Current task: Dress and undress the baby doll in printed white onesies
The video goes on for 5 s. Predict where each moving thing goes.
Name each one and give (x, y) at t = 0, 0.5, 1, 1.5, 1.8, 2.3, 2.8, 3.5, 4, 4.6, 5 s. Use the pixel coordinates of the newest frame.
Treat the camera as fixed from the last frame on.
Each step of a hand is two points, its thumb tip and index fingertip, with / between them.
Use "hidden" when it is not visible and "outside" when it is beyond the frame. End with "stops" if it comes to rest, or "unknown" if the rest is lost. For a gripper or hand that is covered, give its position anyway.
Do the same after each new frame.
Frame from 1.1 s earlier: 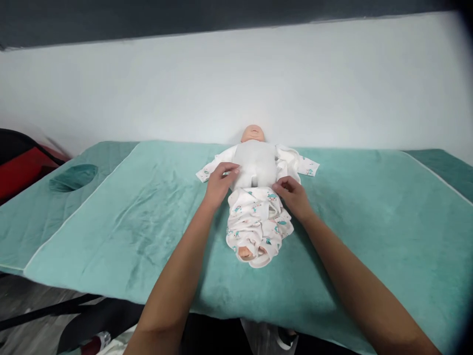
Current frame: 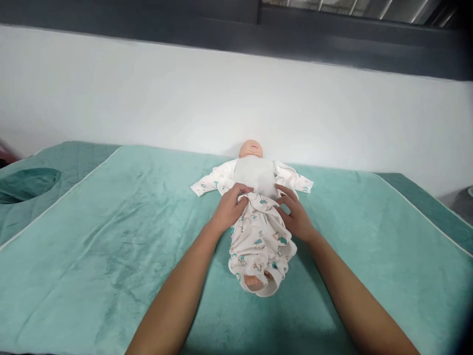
printed white baby pants: (260, 240) (263, 230) (263, 229) (254, 221) (257, 218) (260, 221) (259, 220) (258, 222) (258, 219) (256, 217) (256, 215)
left hand: (246, 198)/(250, 194) (248, 193)/(247, 192) (235, 195)/(240, 190) (233, 173)/(234, 173) (236, 175)/(234, 178) (231, 197)/(235, 189) (233, 190)/(232, 187) (233, 188)/(230, 181) (239, 180)/(240, 173) (234, 164)/(235, 168) (228, 184)/(233, 182)
right hand: (276, 208)/(275, 208) (268, 183)/(270, 182) (268, 183)/(262, 178) (265, 174)/(260, 174) (266, 170)/(268, 168) (273, 184)/(277, 188) (275, 190)/(274, 187) (271, 185)/(275, 181) (272, 176)/(265, 173) (265, 166)/(264, 172) (269, 173)/(270, 178)

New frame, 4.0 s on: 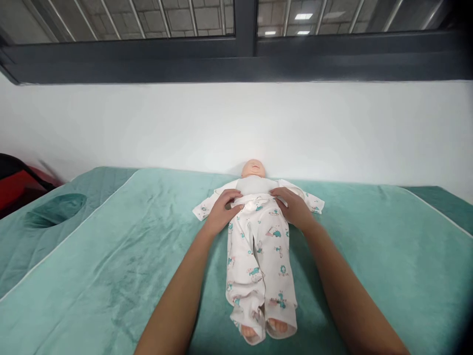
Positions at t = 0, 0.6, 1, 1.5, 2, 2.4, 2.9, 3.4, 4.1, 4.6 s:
printed white baby pants: (259, 256) (262, 246) (261, 249) (262, 248) (263, 246) (259, 247) (260, 248) (260, 241) (259, 237) (259, 242)
left hand: (242, 205)/(243, 197) (239, 186)/(240, 189) (233, 206)/(238, 204) (235, 216)/(240, 210) (237, 209)/(236, 204) (232, 200)/(236, 196) (238, 189)/(236, 192) (234, 191)/(237, 186) (230, 308)/(233, 296) (235, 310)/(238, 306)
right hand: (278, 200)/(271, 196) (272, 187)/(271, 192) (275, 194)/(277, 199) (275, 207)/(274, 202) unknown

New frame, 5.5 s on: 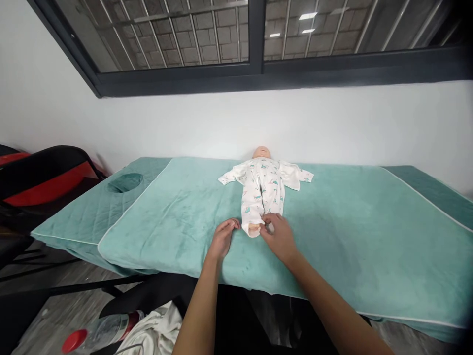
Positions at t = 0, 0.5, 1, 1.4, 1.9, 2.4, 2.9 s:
printed white baby pants: (262, 196) (263, 200) (264, 203) (262, 202) (262, 206) stops
left hand: (235, 222)/(238, 227) (229, 218)/(231, 220) (230, 213)/(230, 214) (246, 173)/(246, 171) (246, 169)/(248, 167) (245, 169)/(247, 170) (248, 174)/(249, 174)
right hand: (263, 226)/(262, 224) (271, 243)/(265, 237) (269, 231)/(266, 231) (276, 165)/(276, 163) (278, 167)/(275, 166) (277, 166)/(277, 167) (278, 169)/(276, 172)

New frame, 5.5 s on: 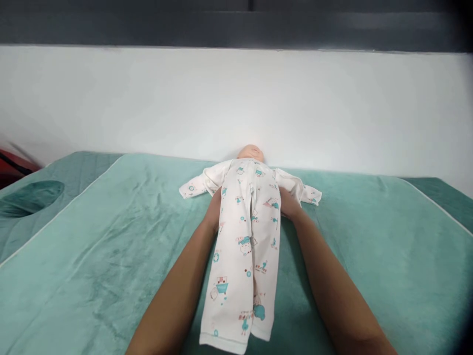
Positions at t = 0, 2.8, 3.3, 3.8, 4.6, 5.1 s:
baby doll: (251, 181) (253, 194) (252, 194) (252, 194) stops
printed white baby pants: (246, 242) (250, 257) (248, 256) (241, 254) (238, 258) (235, 271)
printed white baby shirt: (251, 178) (253, 191) (254, 193) (253, 193) (251, 194) (249, 199)
right hand: (263, 198)/(258, 193) (277, 239)/(265, 232) (277, 240)/(263, 237) (274, 238)/(265, 236) (274, 238)/(267, 243) (274, 251)/(268, 258)

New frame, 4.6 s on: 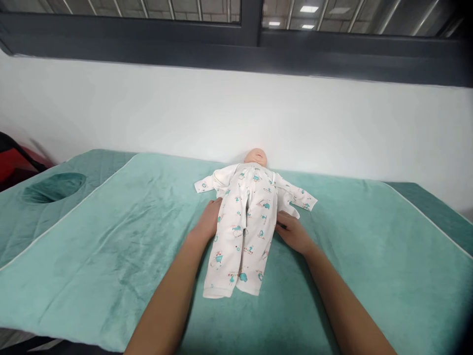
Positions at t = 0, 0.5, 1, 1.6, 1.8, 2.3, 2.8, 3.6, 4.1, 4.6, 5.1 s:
baby doll: (252, 185) (251, 202) stops
printed white baby pants: (245, 228) (254, 263) stops
printed white baby shirt: (253, 186) (252, 190) (250, 193) (250, 192) (247, 191) (254, 192) (250, 194) (251, 206) stops
left hand: (232, 212)/(233, 210) (218, 221)/(218, 227) (220, 199)/(213, 189) (205, 188)/(207, 191) (197, 186)/(198, 189) (256, 220)/(256, 225) (232, 194)/(232, 188) (241, 180)/(247, 178) (252, 173)/(253, 175) (252, 173)/(256, 174) (254, 173)/(252, 173)
right hand: (272, 222)/(266, 227) (272, 232)/(267, 238) (284, 197)/(284, 186) (285, 174)/(281, 179) (261, 185)/(258, 189) (265, 184)/(260, 177) (271, 185)/(273, 199) (253, 178)/(258, 179) (258, 170)/(256, 176) stops

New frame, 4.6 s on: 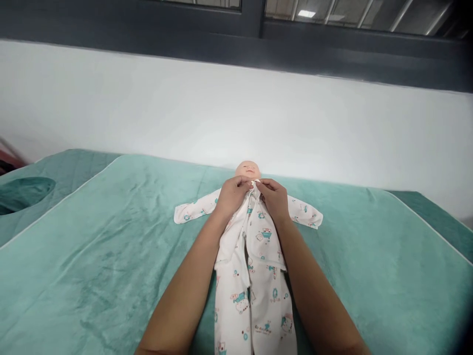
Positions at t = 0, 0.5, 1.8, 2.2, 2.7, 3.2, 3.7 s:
left hand: (252, 184)/(257, 185) (254, 185)/(251, 184) (249, 187)/(248, 178) (250, 188)/(249, 180) (249, 188)/(251, 182) (250, 183)/(250, 182) (250, 181)/(251, 186)
right hand: (258, 183)/(257, 184) (256, 185)/(254, 184) (254, 187)/(254, 196) (252, 189)/(253, 184) stops

